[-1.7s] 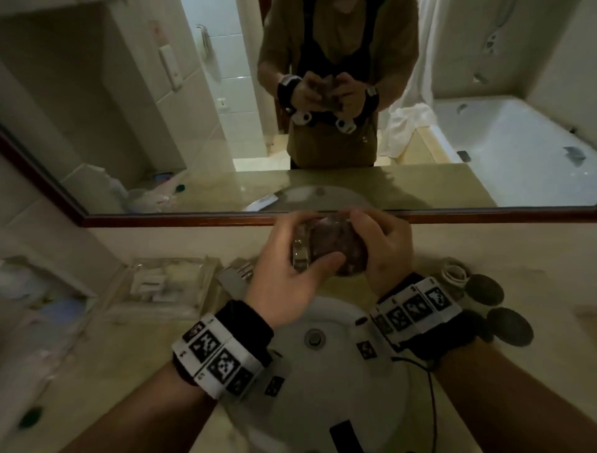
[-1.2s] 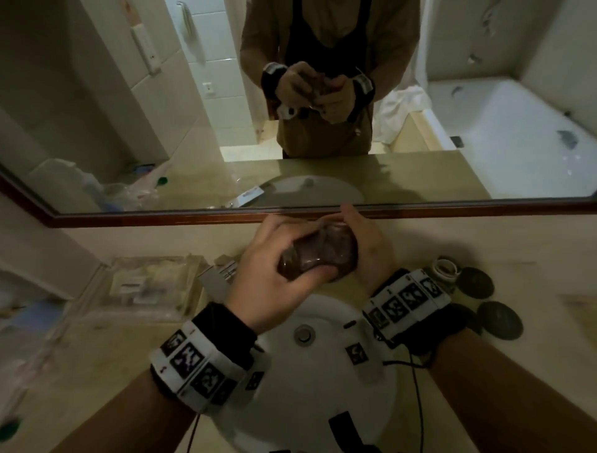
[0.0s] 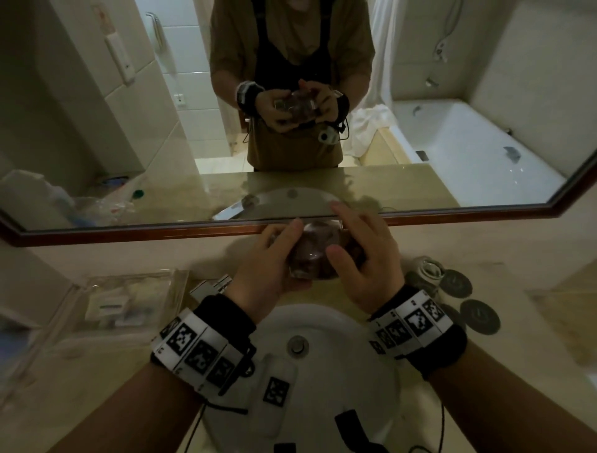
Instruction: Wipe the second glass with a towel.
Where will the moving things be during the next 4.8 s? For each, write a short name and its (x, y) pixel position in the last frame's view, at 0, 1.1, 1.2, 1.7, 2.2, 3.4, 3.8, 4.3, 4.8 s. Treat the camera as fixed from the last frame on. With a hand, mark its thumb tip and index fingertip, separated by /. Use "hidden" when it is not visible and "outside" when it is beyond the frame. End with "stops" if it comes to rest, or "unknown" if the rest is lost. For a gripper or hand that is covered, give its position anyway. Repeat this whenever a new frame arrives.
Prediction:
clear drinking glass: (315, 249) (305, 242) (304, 242) (304, 241) (309, 240) (317, 231) (314, 236) (332, 233) (327, 247)
brown towel with white tag: (328, 248) (318, 242) (319, 242) (319, 240) (323, 241) (332, 231) (328, 236) (345, 230) (341, 247)
left hand: (301, 219)/(309, 227) (303, 221)/(299, 220) (301, 223)/(297, 220) (302, 220)/(302, 221) (309, 219)/(304, 218) (325, 223)/(310, 203) (327, 218)/(319, 205) (327, 202)/(328, 201) (322, 220)/(321, 214)
right hand: (328, 238)/(332, 199) (336, 218)/(336, 187) (325, 222)/(327, 187) (317, 230)/(322, 197) (337, 218)/(330, 201) (356, 207)/(341, 198) (352, 211)/(334, 197) (370, 197)/(352, 186) (375, 215)/(346, 204)

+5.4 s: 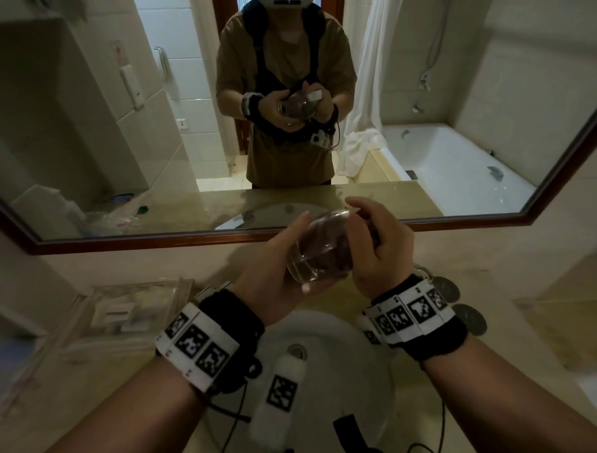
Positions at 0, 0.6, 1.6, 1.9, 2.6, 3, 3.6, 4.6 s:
clear drinking glass: (322, 248) (329, 260) (341, 280) (337, 272) (304, 275) (299, 277) (382, 271) (460, 258)
brown towel with white tag: (335, 242) (339, 257) (355, 279) (356, 271) (334, 269) (325, 276) (400, 275) (498, 277)
left hand: (315, 217)/(337, 225) (344, 288)/(340, 236) (347, 302)/(337, 262) (345, 296)/(334, 256) (315, 304)/(313, 259) (315, 305)/(318, 257) (382, 297)/(380, 254) (457, 270)/(437, 247)
right hand: (356, 210)/(346, 196) (370, 230)/(344, 219) (364, 260)/(363, 254) (384, 247)/(379, 240) (333, 258)/(348, 218) (325, 267)/(325, 250) (400, 289)/(404, 253) (511, 289)/(519, 273)

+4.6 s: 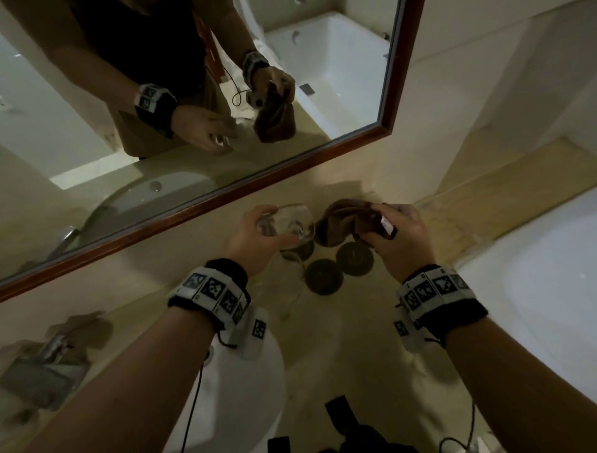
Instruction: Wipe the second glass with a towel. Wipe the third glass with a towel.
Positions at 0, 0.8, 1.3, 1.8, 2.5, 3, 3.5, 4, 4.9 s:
clear drinking glass: (286, 225) (328, 216) (334, 222) (335, 222) (327, 222) stops
brown towel with white tag: (350, 221) (379, 211) (380, 215) (377, 215) (348, 210) (294, 234) (274, 239) (270, 241) (203, 277)
clear drinking glass: (275, 276) (275, 276) (275, 276) (275, 276) (275, 276) (275, 276) (275, 276) (259, 295) (173, 359)
left hand: (299, 233)/(278, 207) (327, 217)/(320, 197) (333, 227)/(329, 204) (333, 229)/(334, 206) (305, 222)/(293, 199) (230, 263)/(213, 249) (253, 295)/(226, 269) (266, 304)/(246, 270) (175, 342)/(166, 335)
right hand: (363, 233)/(371, 209) (387, 215)/(399, 202) (389, 220)/(401, 207) (386, 220)/(398, 207) (356, 216)/(368, 199) (305, 236)/(317, 212) (286, 241)/(296, 220) (279, 240)/(288, 223) (215, 278)/(221, 249)

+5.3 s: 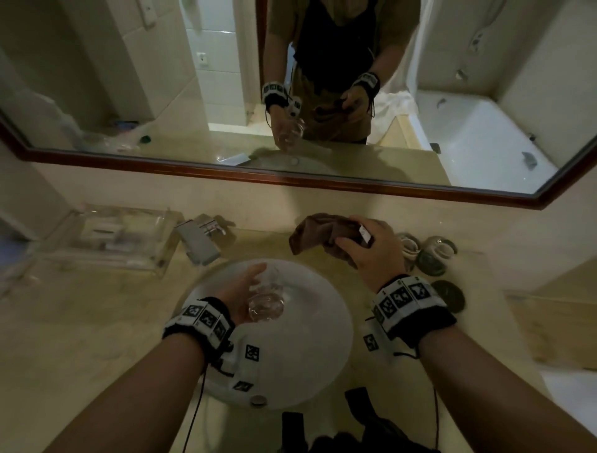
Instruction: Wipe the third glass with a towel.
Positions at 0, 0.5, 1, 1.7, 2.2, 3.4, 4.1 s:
brown towel with white tag: (326, 234) (290, 241) (269, 233) (281, 219) (256, 223) (242, 207) (254, 207)
clear drinking glass: (265, 295) (248, 262) (247, 240) (237, 238) (232, 234) (233, 219) (221, 206)
left hand: (271, 266)/(271, 282) (249, 237)/(261, 249) (249, 215)/(265, 222) (245, 211)/(254, 222) (230, 203)/(254, 215) (247, 194)/(252, 204) (235, 174)/(249, 191)
right hand: (340, 236)/(349, 218) (296, 246)/(301, 229) (270, 231)/(276, 220) (296, 207)/(308, 188) (258, 206)/(281, 172) (209, 224)/(243, 183) (226, 217)/(257, 183)

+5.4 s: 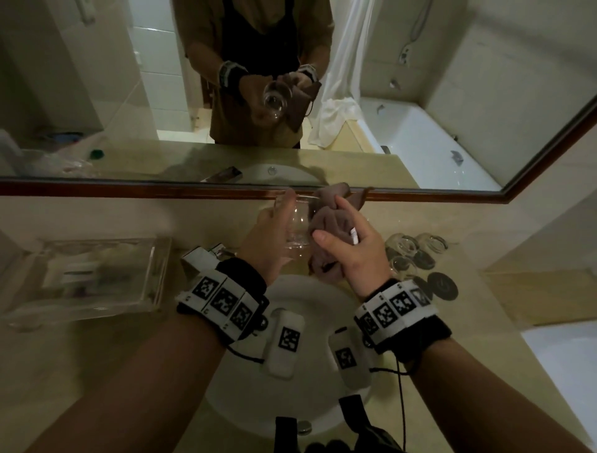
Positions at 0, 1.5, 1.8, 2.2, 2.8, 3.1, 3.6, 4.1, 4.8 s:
brown towel with white tag: (332, 226) (335, 216) (341, 223) (337, 223) (350, 226) (356, 226) (351, 213) (376, 218) (409, 222)
clear drinking glass: (298, 225) (296, 212) (305, 215) (301, 218) (312, 218) (319, 216) (307, 205) (337, 205) (364, 204)
left hand: (316, 195)/(297, 195) (312, 177)/(307, 191) (305, 177)/(315, 197) (300, 179)/(316, 197) (336, 185)/(315, 195) (327, 184)/(332, 201) (319, 173)/(312, 186) (355, 167)/(319, 173) (382, 187)/(342, 193)
right hand: (313, 235)/(334, 196) (310, 227)/(334, 182) (320, 223)/(339, 191) (315, 229)/(335, 194) (329, 236)/(351, 194) (336, 226)/(351, 195) (327, 215)/(346, 179) (365, 220)/(378, 185) (396, 228)/(412, 194)

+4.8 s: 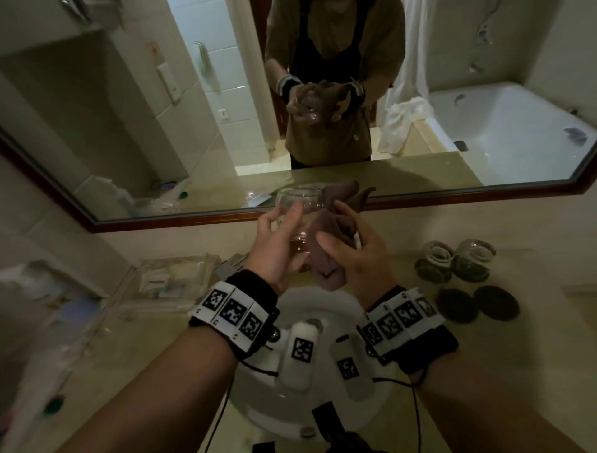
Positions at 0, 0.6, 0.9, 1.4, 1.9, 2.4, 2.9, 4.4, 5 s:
brown towel with white tag: (331, 232) (318, 228) (326, 240) (332, 252) (346, 241) (344, 211) (335, 217) (324, 243) (329, 234)
clear drinking glass: (300, 218) (285, 221) (294, 229) (301, 237) (303, 237) (315, 238) (313, 239) (301, 231) (297, 235)
left hand: (300, 202)/(291, 209) (301, 203)/(278, 203) (299, 208)/(286, 217) (293, 216)/(298, 222) (301, 224)/(302, 224) (326, 239)/(320, 214) (331, 234)/(315, 217) (306, 210)/(285, 202) (294, 228)/(289, 220)
right hand: (318, 238)/(332, 205) (297, 233)/(314, 201) (318, 234)/(325, 211) (315, 246)/(327, 218) (336, 230)/(338, 215) (348, 192)/(346, 191) (348, 187)/(330, 185) (330, 212)/(331, 221) (323, 229)/(318, 214)

